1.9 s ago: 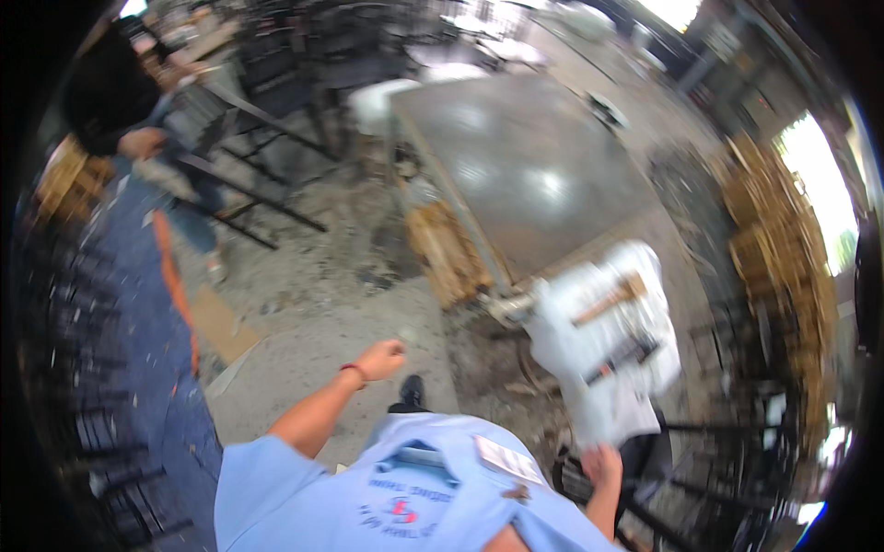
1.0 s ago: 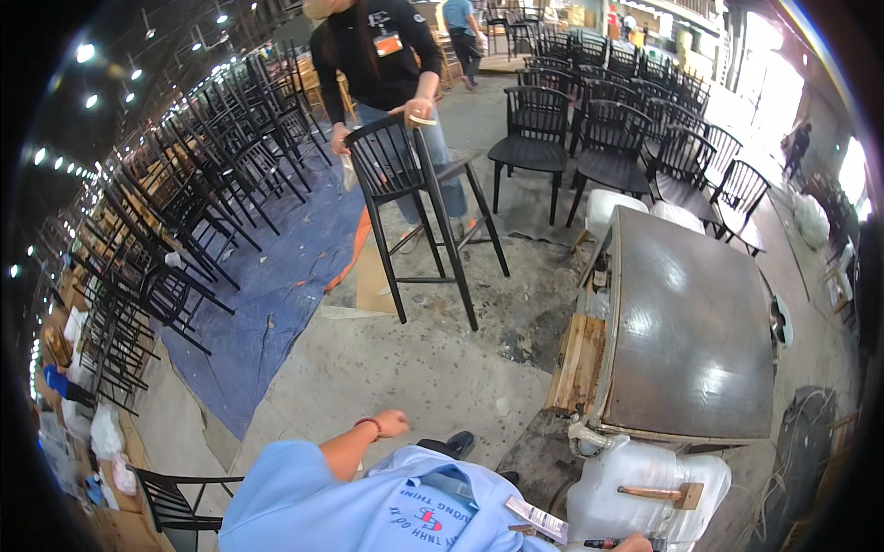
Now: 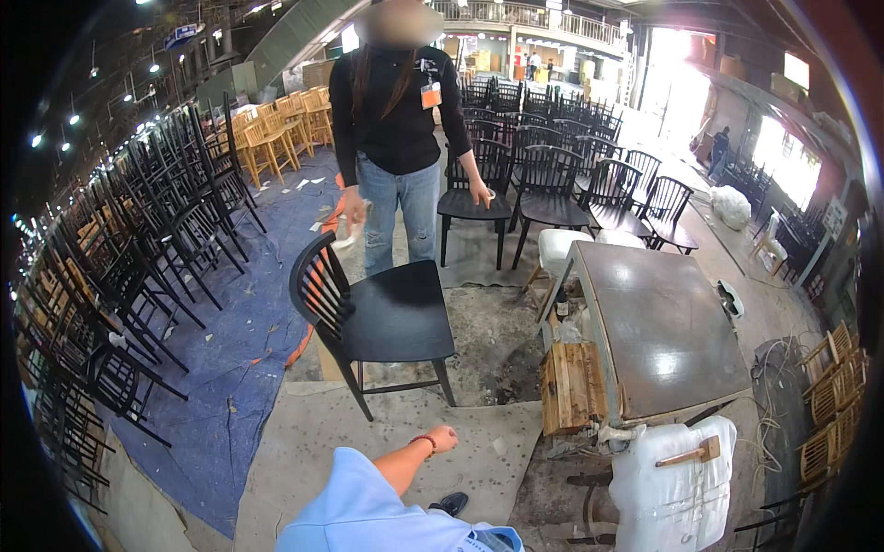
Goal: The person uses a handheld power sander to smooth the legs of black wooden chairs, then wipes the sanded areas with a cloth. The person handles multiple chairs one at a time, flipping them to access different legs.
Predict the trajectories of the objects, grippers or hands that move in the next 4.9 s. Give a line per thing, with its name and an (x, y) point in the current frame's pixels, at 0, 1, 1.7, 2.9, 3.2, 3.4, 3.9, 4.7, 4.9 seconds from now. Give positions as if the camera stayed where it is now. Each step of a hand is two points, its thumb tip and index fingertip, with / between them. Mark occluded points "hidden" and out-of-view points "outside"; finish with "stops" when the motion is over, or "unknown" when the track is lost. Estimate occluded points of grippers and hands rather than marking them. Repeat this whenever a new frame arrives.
left hand: (459, 441)/(457, 438) (318, 311)/(296, 301) (376, 402)/(370, 387) (432, 471)/(429, 470) (513, 536)/(516, 530) outside unknown
right hand: outside (482, 469)/(495, 456) (480, 452)/(488, 441) outside outside outside unknown

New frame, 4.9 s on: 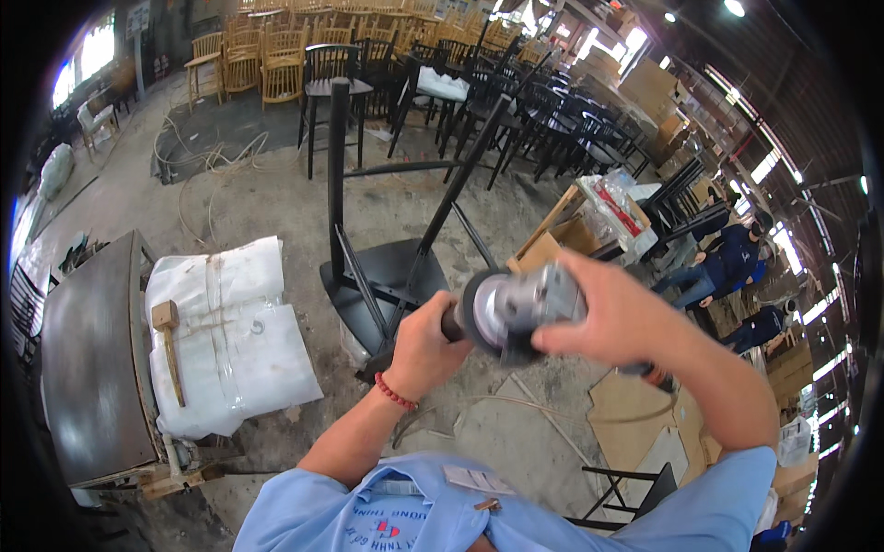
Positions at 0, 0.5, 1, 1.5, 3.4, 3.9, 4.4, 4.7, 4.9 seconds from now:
handheld power sander: (550, 312) (539, 295) (567, 278) (556, 313) (651, 252) (654, 243) (685, 285) (663, 273) (642, 266)
left hand: (475, 331)/(461, 307) (480, 333)/(464, 305) (479, 334)/(462, 307) (475, 337)/(459, 310) (597, 272)/(589, 259) (600, 268)/(587, 256) (609, 247)/(602, 245) (600, 235)/(600, 249) (587, 237)/(587, 252)
right hand: (549, 334)/(556, 288) (542, 321)/(554, 278) (562, 306)/(573, 266) (554, 345)/(562, 292) (652, 255)/(647, 235) (660, 262)/(656, 230) (686, 295)/(684, 270) (662, 292)/(664, 261) (647, 288)/(641, 254)

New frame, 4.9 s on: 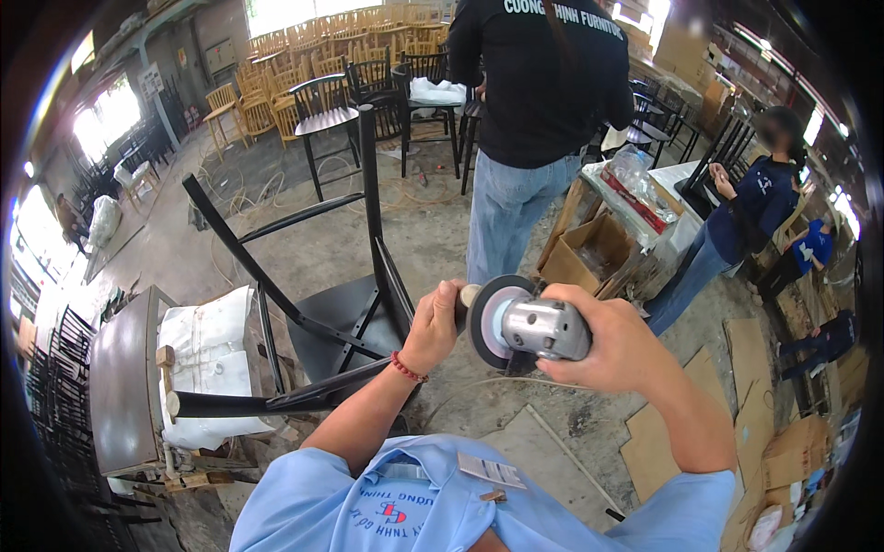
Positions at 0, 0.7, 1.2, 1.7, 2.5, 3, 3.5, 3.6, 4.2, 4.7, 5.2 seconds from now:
handheld power sander: (541, 328) (565, 193) (417, 96) (426, 91) (416, 86) (414, 84) (413, 86) (410, 86) (545, 198) (566, 146) (204, 163)
left hand: (448, 282)/(478, 297) (412, 229)/(416, 233) (398, 133)/(394, 134) (391, 132)/(387, 133) (395, 135)/(391, 135) (393, 136)/(390, 135) (392, 136)/(388, 135) (391, 136)/(388, 135) (345, 96)/(334, 90) (166, 195)/(158, 188) (238, 186)/(242, 188)
right hand: (547, 371)/(545, 303) (563, 211)/(564, 164) (396, 97)/(407, 92) (408, 93)/(418, 88) (398, 92)/(415, 86) (393, 89)/(410, 86) (396, 92)/(410, 83) (387, 90)/(408, 83) (525, 180)/(537, 170) (527, 121)/(562, 93) (190, 166)/(209, 150)

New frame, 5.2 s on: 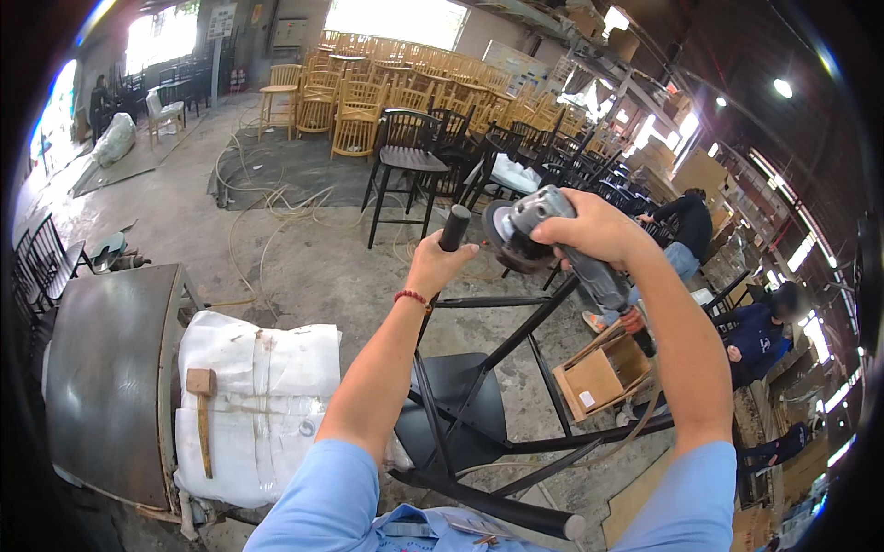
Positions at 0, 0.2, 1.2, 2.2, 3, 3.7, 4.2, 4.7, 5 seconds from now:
handheld power sander: (555, 241) (520, 226) (522, 199) (522, 206) (524, 210) (529, 216) (557, 227) (678, 354) (705, 444)
left hand: (477, 249)/(462, 246) (464, 242)/(453, 237) (458, 245)/(450, 243) (459, 244)/(451, 242) (462, 247)/(454, 241) (459, 246)/(451, 244) (463, 247)/(455, 244) (459, 204)/(445, 198) (424, 217)/(415, 210)
right hand: (539, 233)/(540, 219) (497, 214)/(503, 207) (495, 195)/(504, 191) (488, 201)/(504, 197) (500, 205)/(510, 194) (504, 207)/(514, 202) (536, 221)/(543, 209) (691, 352)/(681, 323) (705, 450)/(708, 419)

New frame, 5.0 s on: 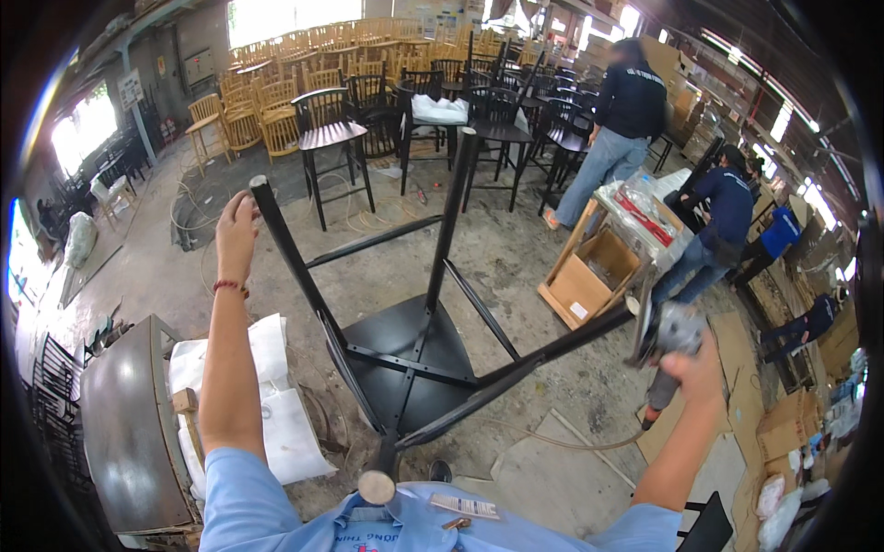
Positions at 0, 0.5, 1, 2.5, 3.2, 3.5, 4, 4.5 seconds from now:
handheld power sander: (671, 351) (438, 506) (253, 423) (214, 419) stops
cloth-wrapped cream stick: hidden hidden (202, 523) (391, 546) (449, 470) (646, 395) (659, 274) (593, 225)
left hand: (249, 199)/(253, 194) (173, 451)/(175, 445) (219, 533)/(207, 530) (427, 455)/(407, 429) (435, 465)/(417, 437) (430, 474)/(411, 459) (396, 501)/(388, 484) (397, 508)/(395, 488)
right hand: (669, 361)/(674, 313) (448, 521)/(449, 503) (235, 403)/(248, 396) (386, 501)/(392, 464) (428, 480)/(441, 432) (600, 398)/(611, 374) (640, 281)/(643, 279) (573, 231)/(573, 231)

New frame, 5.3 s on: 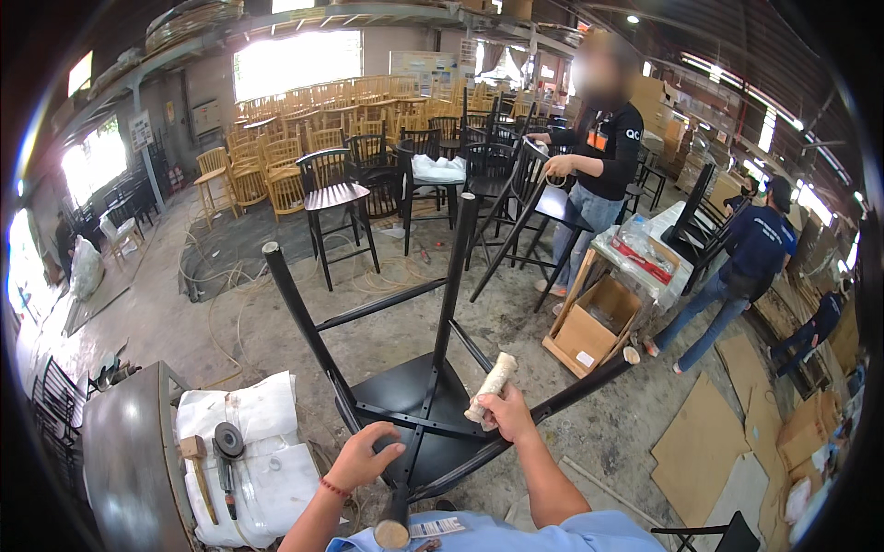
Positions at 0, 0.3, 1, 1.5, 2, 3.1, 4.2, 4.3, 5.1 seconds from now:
cloth-wrapped cream stick: (492, 388) (502, 399) (511, 404) (499, 398) (463, 324) (289, 193) (482, 170) (484, 166) (297, 193)
left hand: (403, 451)/(398, 438) (409, 466)/(402, 457) (360, 231)/(324, 231) (337, 297)/(314, 276) (383, 449)/(385, 416) (442, 546)/(428, 517) (432, 545)/(412, 531) (431, 545)/(411, 530) (432, 547)/(415, 520)
right hand: (482, 395)/(482, 389) (483, 410)/(488, 401) (489, 411)/(498, 400) (479, 409)/(483, 397) (442, 338)/(445, 325) (282, 208)/(289, 195) (467, 177)/(474, 170) (468, 171)/(475, 166) (282, 215)/(286, 206)

